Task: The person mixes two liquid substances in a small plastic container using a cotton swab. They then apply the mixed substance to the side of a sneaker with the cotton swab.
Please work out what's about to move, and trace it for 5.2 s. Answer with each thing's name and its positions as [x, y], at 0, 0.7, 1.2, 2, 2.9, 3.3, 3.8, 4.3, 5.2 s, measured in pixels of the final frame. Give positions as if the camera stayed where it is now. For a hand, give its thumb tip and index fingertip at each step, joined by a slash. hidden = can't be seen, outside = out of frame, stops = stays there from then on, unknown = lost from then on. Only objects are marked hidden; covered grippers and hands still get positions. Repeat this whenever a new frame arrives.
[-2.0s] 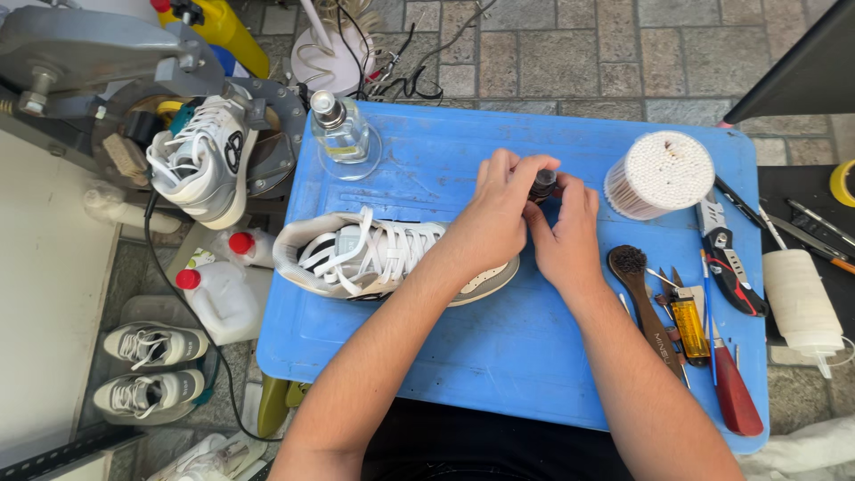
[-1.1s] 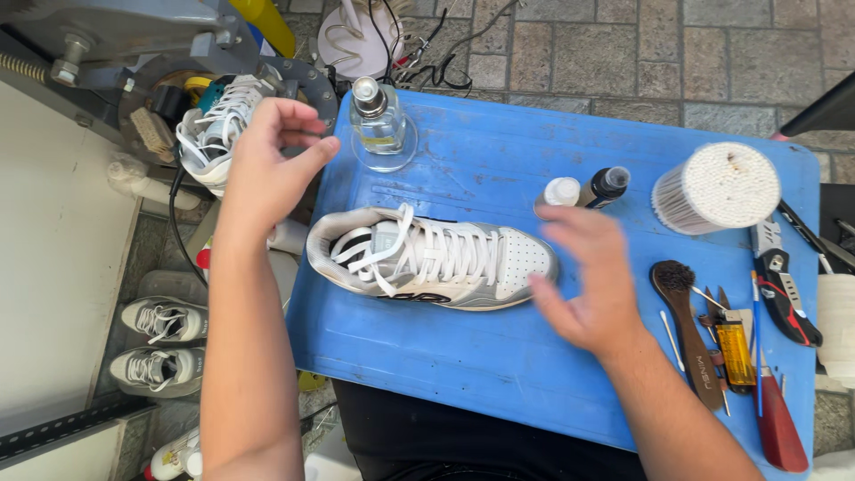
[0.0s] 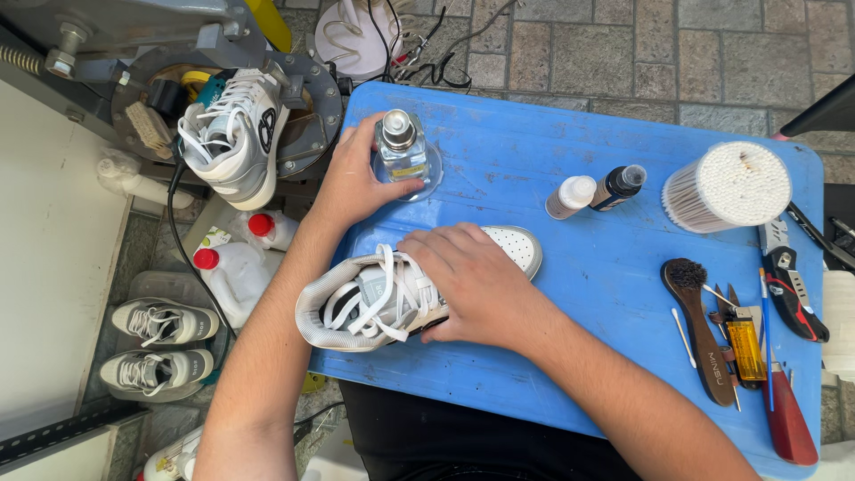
white and gray sneaker: [407, 287] [539, 71] [519, 113] [531, 120] stops
small white bottle with tan label: [570, 198] [570, 198] [570, 198] [570, 198] [570, 198] [525, 247] [530, 261] [529, 238] [531, 229]
clear glass bottle with silver top: [402, 148] [410, 178] [428, 188] [442, 199] [465, 181] [465, 181] [465, 181] [465, 181] [476, 197]
small clear round plastic dish: [410, 172] [417, 199] [435, 210] [447, 220] [469, 202] [469, 202] [469, 202] [469, 202] [473, 226]
left hand: [419, 189]/[390, 116] [423, 214]/[401, 153] [443, 223]/[421, 163] [415, 238]/[440, 163] [415, 226]/[406, 222] [513, 274]/[497, 254] [518, 290]/[497, 276] [520, 268]/[486, 272] [479, 242]/[466, 175]
right hand: [430, 345]/[401, 247] [530, 150]/[591, 17] [516, 168]/[533, 59] [404, 450]/[395, 441] [481, 403]/[464, 389] [523, 273]/[516, 230] [524, 291]/[511, 252] [516, 271]/[516, 229] [538, 254]/[548, 203]

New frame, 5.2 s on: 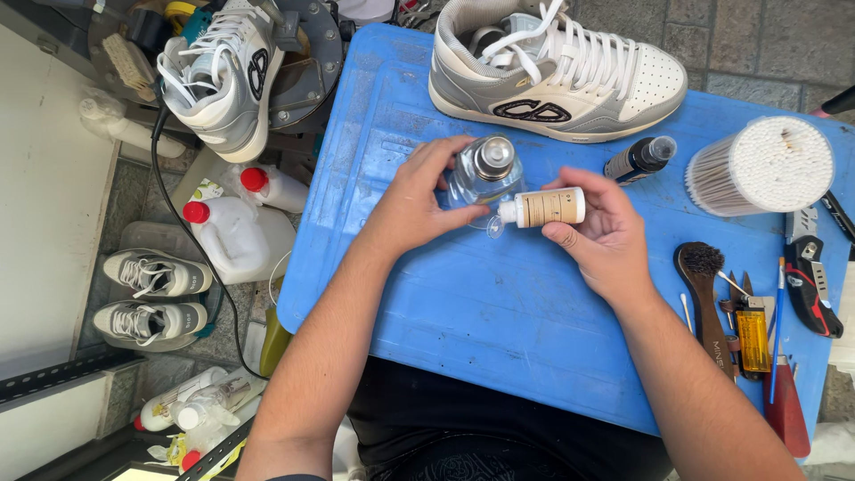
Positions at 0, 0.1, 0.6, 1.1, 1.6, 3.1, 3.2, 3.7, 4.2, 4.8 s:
small white bottle with tan label: [545, 207] [545, 208] [530, 207] [526, 206] [526, 206] [524, 210] [524, 210] [519, 212] [536, 197] [528, 253]
left hand: [483, 215]/[474, 138] [488, 217]/[477, 140] [469, 214]/[477, 135] [474, 220]/[478, 136] [474, 222]/[478, 136] [472, 220]/[478, 136] [476, 221]/[478, 136] [487, 224]/[481, 135] [488, 212]/[481, 132] [527, 290]/[531, 213]
right hand: [548, 232]/[564, 176] [551, 230]/[572, 175] [524, 224]/[551, 191] [515, 220]/[541, 190] [513, 222]/[540, 193] [511, 229]/[540, 192] [506, 229]/[538, 193] [502, 230]/[526, 197] [532, 213]/[555, 180] [560, 232]/[532, 220]

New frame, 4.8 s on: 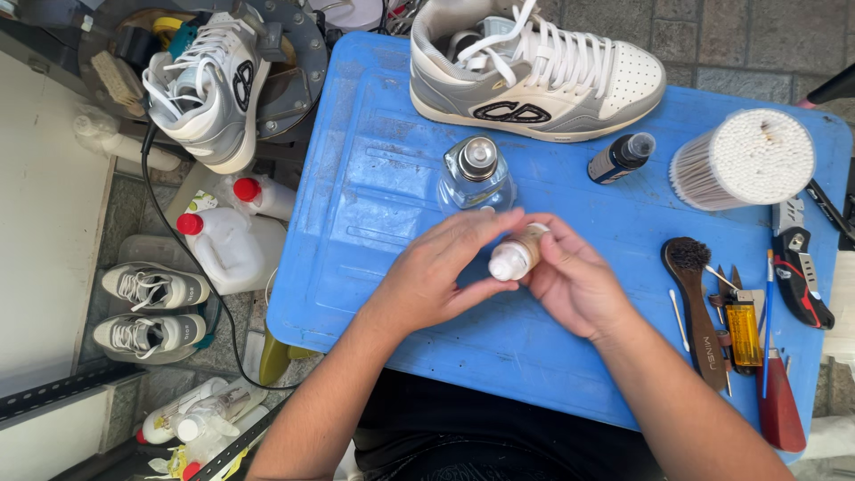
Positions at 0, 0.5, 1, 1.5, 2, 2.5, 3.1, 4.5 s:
small white bottle with tan label: [518, 254] [487, 277] [474, 269] [406, 128] [428, 129] [417, 136] [410, 125] [410, 125]
small black bottle with tan label: [620, 159] [620, 159] [620, 159] [620, 159] [620, 159] [620, 159] [623, 154] [534, 259]
left hand: [514, 292]/[513, 215] [489, 304]/[486, 245] [478, 281]/[465, 228] [413, 139]/[377, 82] [414, 153]/[368, 88] [423, 161]/[380, 86] [413, 160]/[370, 80] [506, 278]/[488, 251]
right hand: [549, 232]/[522, 220] [493, 290]/[461, 278] [493, 284]/[465, 253] [530, 236]/[537, 219] [638, 215]/[665, 208] [704, 189]/[807, 155] [592, 176]/[665, 126] [534, 274]/[513, 245]

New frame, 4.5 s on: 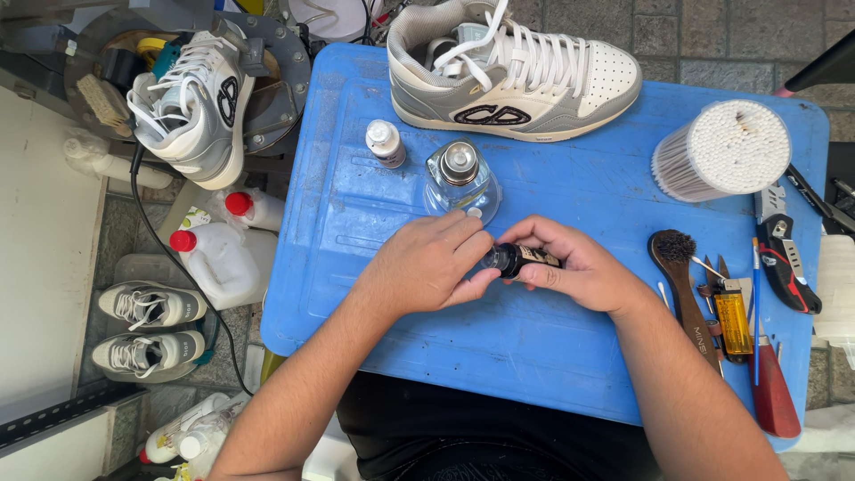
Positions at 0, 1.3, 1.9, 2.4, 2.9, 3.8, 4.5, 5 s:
small black bottle with tan label: [521, 259] [534, 231] [564, 189] [550, 198] [549, 204] [518, 215] [535, 217] [546, 207]
clear glass bottle with silver top: [458, 175] [458, 175] [456, 173] [440, 159] [423, 151] [429, 138] [444, 148] [448, 150]
left hand: [493, 279]/[474, 253] [505, 243]/[463, 246] [475, 200]/[440, 136] [460, 184]/[423, 126] [445, 177]/[402, 120] [452, 168]/[408, 108] [463, 177]/[424, 119] [469, 236]/[430, 198]
right hand: [522, 274]/[501, 247] [556, 225]/[520, 207] [596, 187]/[585, 168] [569, 205]/[568, 182] [557, 204]/[568, 184] [532, 217]/[521, 195] [543, 225]/[537, 200] [551, 217]/[549, 181]

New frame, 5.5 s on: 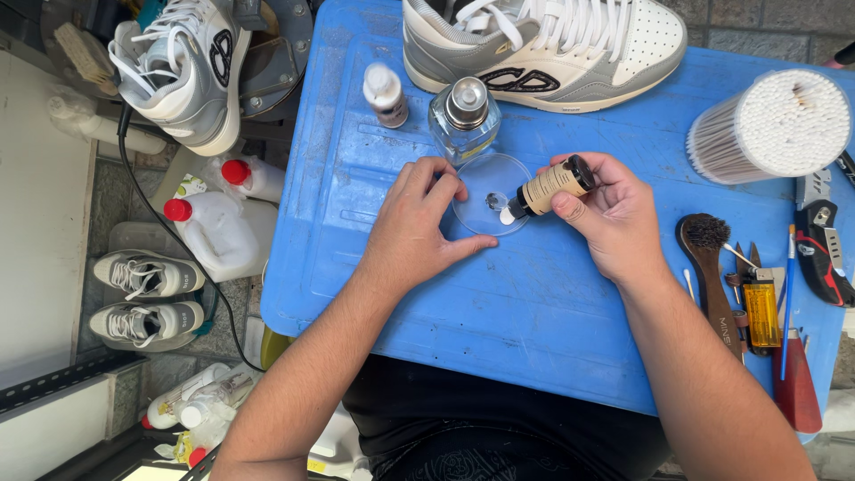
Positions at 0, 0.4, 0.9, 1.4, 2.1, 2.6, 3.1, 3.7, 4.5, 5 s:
small black bottle with tan label: [552, 187] [550, 188] [550, 188] [552, 188] [552, 189] [559, 191] [498, 201] [389, 158] [391, 165] [391, 165]
left hand: [492, 248]/[461, 199] [493, 249]/[460, 200] [493, 247]/[460, 199] [493, 249]/[460, 199] [494, 250]/[460, 198] [521, 256]/[502, 166] [504, 227]/[491, 162] [394, 177]/[383, 137] [464, 244]/[428, 263] [482, 247]/[477, 229]
right hand: [556, 196]/[559, 161] [554, 196]/[558, 162] [553, 195]/[556, 165] [556, 195]/[557, 164] [554, 196]/[557, 163] [577, 186]/[577, 155] [527, 240]/[526, 204] [795, 104]/[804, 89] [559, 224]/[560, 201] [565, 228]/[569, 218]

